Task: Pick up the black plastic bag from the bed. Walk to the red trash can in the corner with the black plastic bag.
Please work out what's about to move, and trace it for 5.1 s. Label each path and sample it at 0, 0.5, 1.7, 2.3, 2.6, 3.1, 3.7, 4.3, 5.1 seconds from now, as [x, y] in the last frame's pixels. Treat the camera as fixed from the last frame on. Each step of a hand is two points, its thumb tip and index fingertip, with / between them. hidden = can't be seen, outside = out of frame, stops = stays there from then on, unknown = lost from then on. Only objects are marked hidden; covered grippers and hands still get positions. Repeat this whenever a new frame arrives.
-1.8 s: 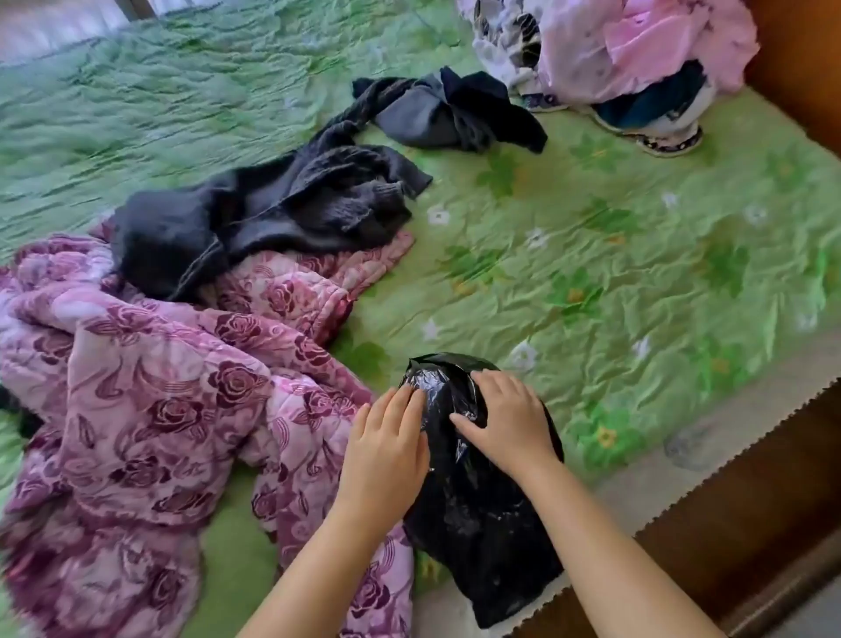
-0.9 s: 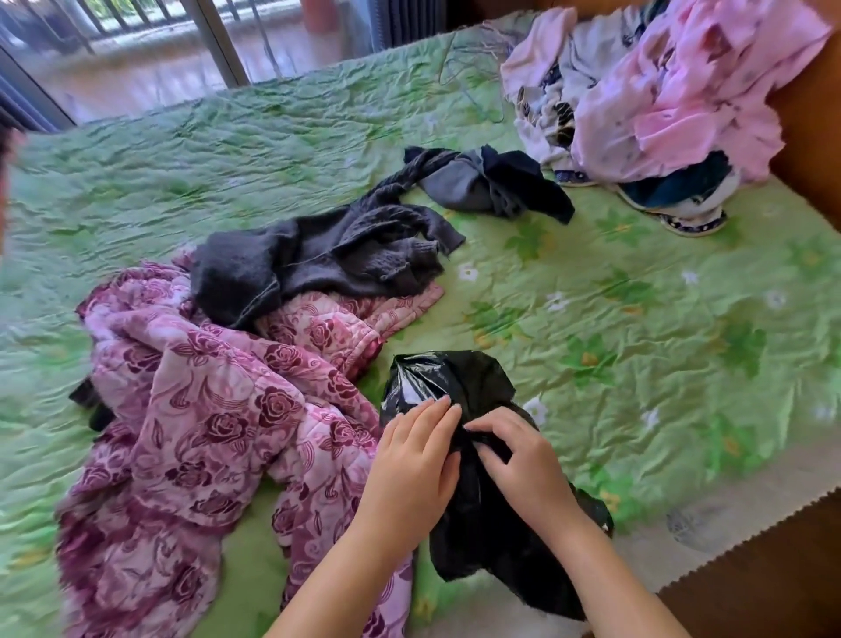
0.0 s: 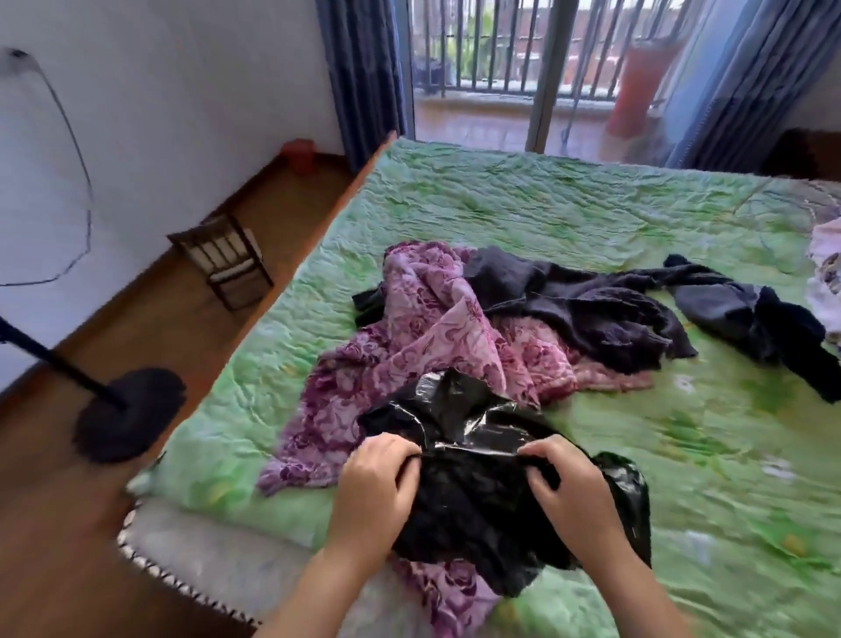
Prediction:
black plastic bag: [489, 480] [181, 516] outside outside outside [25, 246] [169, 170] [239, 80] [298, 43]
left hand: [413, 465]/[420, 456] [147, 512]/[147, 479] outside outside outside [41, 220]/[44, 209] [180, 151]/[184, 148] [221, 101]/[222, 91] [266, 58]/[266, 55]
right hand: [531, 473]/[521, 457] [196, 485]/[171, 479] [29, 356]/[11, 352] outside outside [67, 210]/[58, 205] [193, 147]/[183, 140] [246, 99]/[240, 92] [272, 52]/[271, 47]

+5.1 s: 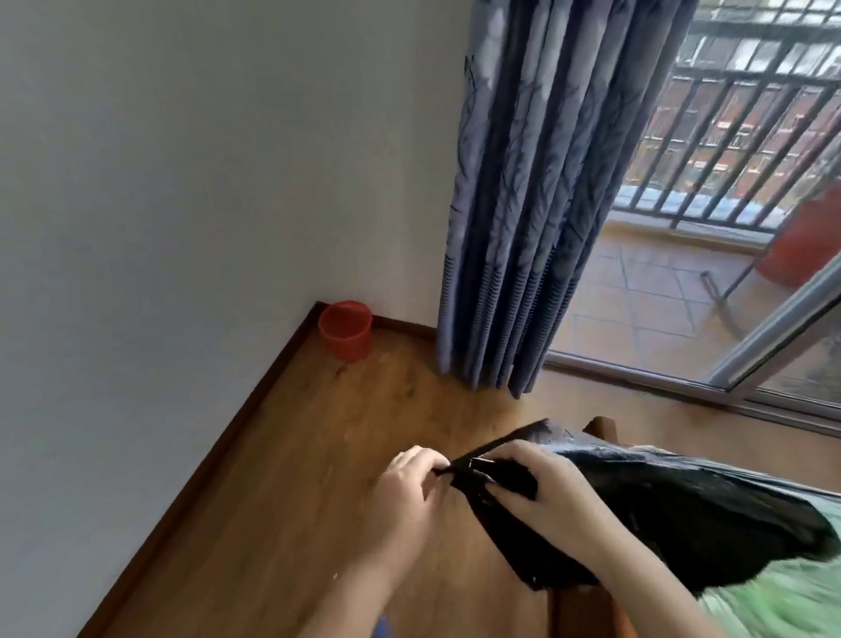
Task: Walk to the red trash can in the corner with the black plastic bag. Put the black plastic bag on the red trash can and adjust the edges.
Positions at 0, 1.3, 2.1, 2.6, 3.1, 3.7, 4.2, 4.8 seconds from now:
black plastic bag: [631, 513] [307, 193] [331, 269] [364, 310] [353, 322] [350, 329] [345, 327] [362, 325]
left hand: [447, 473]/[452, 474] [336, 199]/[339, 187] [346, 253]/[346, 237] [358, 290]/[361, 281] [355, 306]/[356, 305] [343, 319]/[346, 299] [354, 306]/[355, 302] [342, 303]/[341, 300]
right hand: [488, 486]/[483, 463] [341, 177]/[348, 180] [371, 260]/[362, 249] [388, 287]/[385, 282] [359, 307]/[359, 299] [373, 312]/[366, 308] [338, 320]/[354, 294] [373, 315]/[372, 311]

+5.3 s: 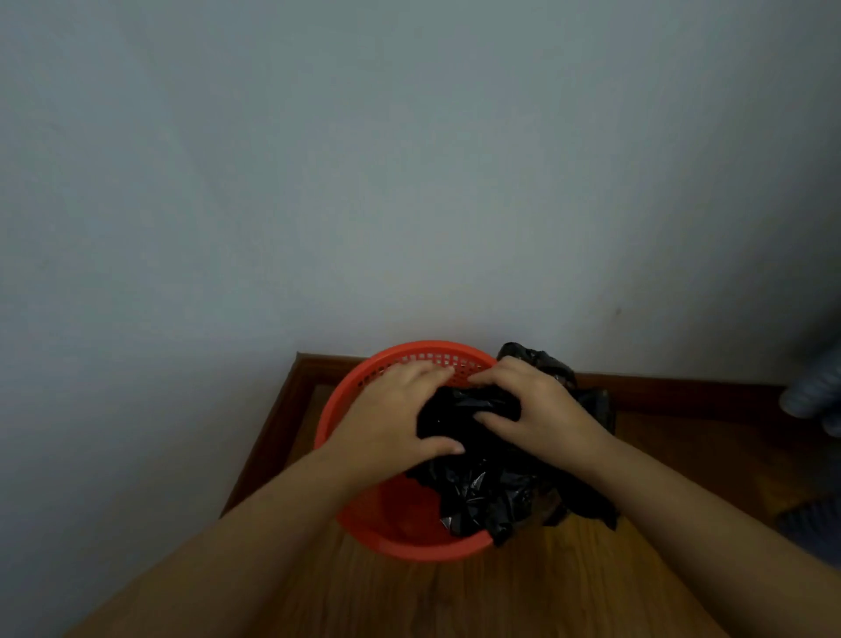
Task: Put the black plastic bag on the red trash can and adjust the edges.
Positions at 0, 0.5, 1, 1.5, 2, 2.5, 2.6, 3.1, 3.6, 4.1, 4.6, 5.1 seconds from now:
black plastic bag: [497, 460] [489, 437] [466, 460] [430, 428] [450, 441] [431, 431] [439, 430] [440, 432] [448, 448] [444, 435] [462, 426] [450, 471]
left hand: [462, 443]/[451, 364] [411, 411]/[419, 407] [414, 411]/[421, 394] [313, 416]/[318, 409] [430, 443]/[419, 381] [385, 508]/[375, 478] [407, 534]/[400, 474] [429, 543]/[435, 487] [397, 553]/[392, 539] [418, 562]/[427, 530] [416, 522]/[401, 494] [348, 446]/[315, 415]
right hand: [476, 413]/[464, 376] [537, 409]/[525, 388] [427, 416]/[419, 381] [483, 442]/[474, 388] [456, 404]/[451, 394] [482, 460]/[461, 439] [484, 475]/[473, 467] [459, 552]/[444, 540] [501, 573]/[478, 552] [462, 556]/[447, 544] [491, 523]/[480, 506] [451, 573]/[441, 526]

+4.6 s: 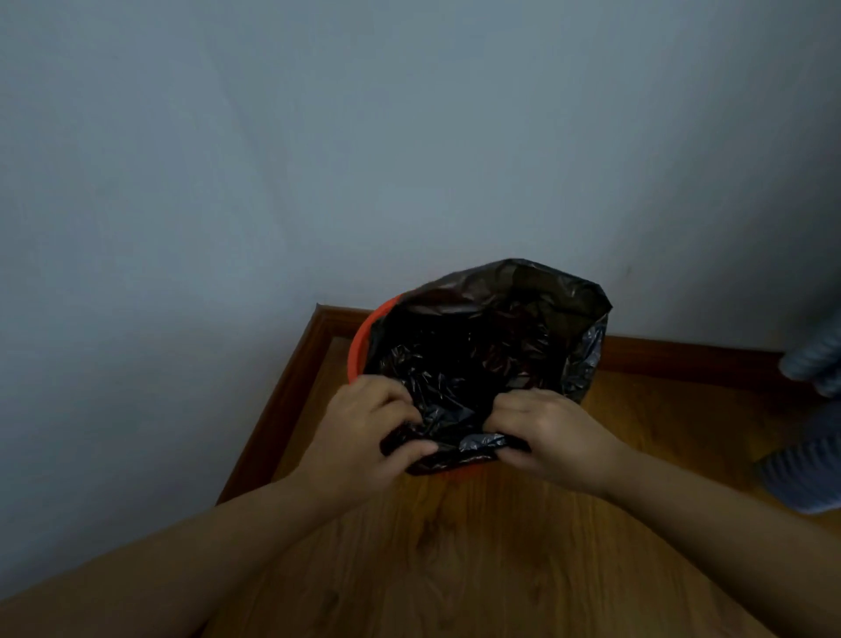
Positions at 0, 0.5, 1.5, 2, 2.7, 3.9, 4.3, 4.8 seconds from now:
black plastic bag: [476, 362] [462, 402] [515, 507] [504, 510] [487, 491] [437, 395] [437, 394] [445, 374]
red plastic trash can: [440, 379] [442, 382] [524, 520] [518, 521] [491, 495] [440, 399] [440, 396] [451, 379]
left hand: [431, 439]/[417, 418] [368, 379]/[338, 352] [408, 421]/[403, 443] [393, 364]/[394, 362] [415, 388]/[412, 392] [347, 351]/[345, 355] [345, 351]/[344, 357] [356, 353]/[353, 362]
right hand: [498, 448]/[488, 433] [462, 480]/[453, 443] [480, 436]/[466, 366] [502, 423]/[481, 363] [531, 410]/[519, 360] [550, 433]/[550, 433] [540, 454]/[540, 452] [505, 418]/[499, 390]

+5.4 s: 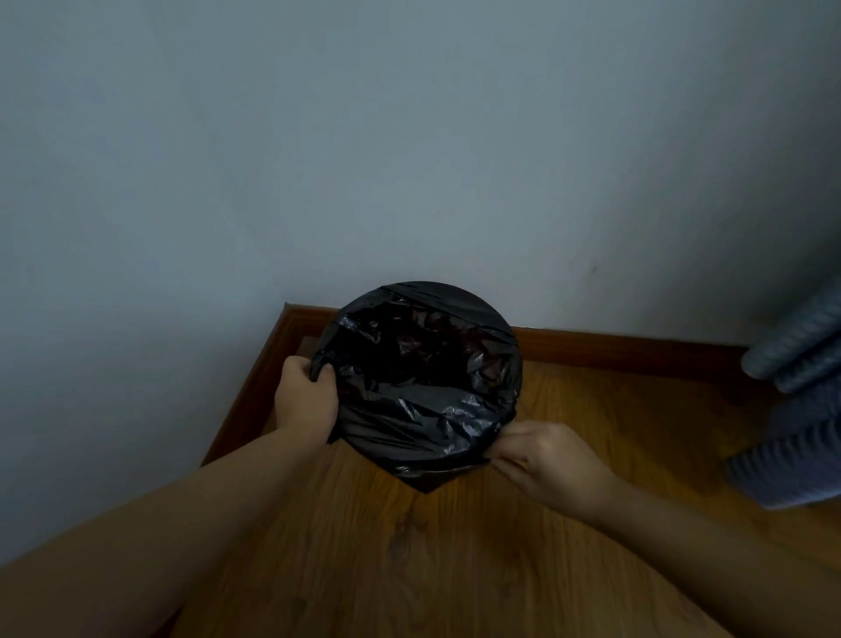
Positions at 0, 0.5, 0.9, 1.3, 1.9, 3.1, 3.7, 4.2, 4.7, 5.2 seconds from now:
black plastic bag: [420, 379] [443, 394] [445, 438] [438, 443] [466, 442] [465, 434] [490, 450] [485, 421] [533, 435] [547, 435]
red plastic trash can: [420, 379] [443, 392] [452, 436] [445, 439] [478, 440] [468, 434] [493, 450] [488, 422] [538, 436] [553, 436]
left hand: [324, 357]/[320, 365] [349, 359]/[344, 367] [386, 347]/[386, 355] [384, 333]/[397, 349] [368, 380]/[378, 348] [354, 416]/[352, 422] [402, 380]/[415, 352] [403, 351]/[424, 311] [425, 359]/[447, 311] [446, 353]/[473, 299]
right hand: [492, 465]/[481, 460] [546, 360]/[538, 344] [494, 447]/[479, 384] [463, 435]/[451, 373] [448, 430]/[452, 351] [548, 371]/[538, 325] [428, 487]/[425, 395] [438, 440]/[456, 372] [434, 397]/[472, 334] [459, 407]/[486, 347]

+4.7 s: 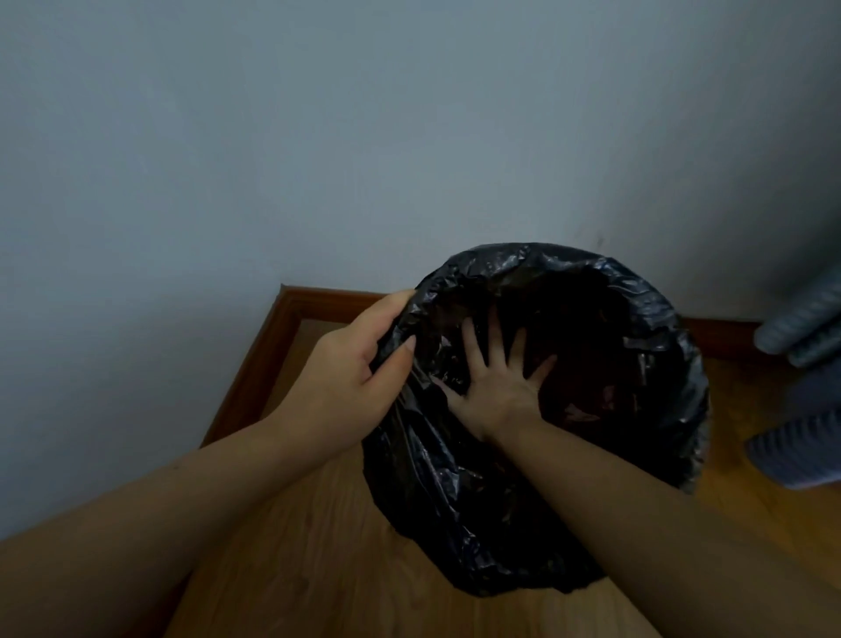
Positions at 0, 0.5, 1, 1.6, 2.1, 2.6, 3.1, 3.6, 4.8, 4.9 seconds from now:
black plastic bag: [532, 414] [547, 414] [467, 377] [461, 346] [466, 338] [451, 339] [443, 337] [441, 332] [432, 324] [433, 323]
red plastic trash can: [536, 414] [551, 415] [472, 377] [461, 346] [466, 339] [451, 339] [442, 340] [436, 337] stops
left hand: [416, 336]/[438, 284] [437, 329]/[465, 270] [380, 317]/[396, 290] [378, 332]/[365, 318] [437, 406]/[438, 375] [410, 407]/[429, 391] [425, 425]/[426, 378] [365, 398]/[393, 393] [409, 407]/[410, 387] [424, 414]/[423, 387]
right hand: [429, 377]/[470, 312] [458, 387]/[485, 325] [455, 409]/[460, 340] [480, 425]/[476, 397] [509, 408]/[506, 388] [489, 409]/[479, 395] [470, 411]/[473, 398] [492, 403]/[488, 387] [474, 405]/[472, 387] [471, 402]/[470, 386]

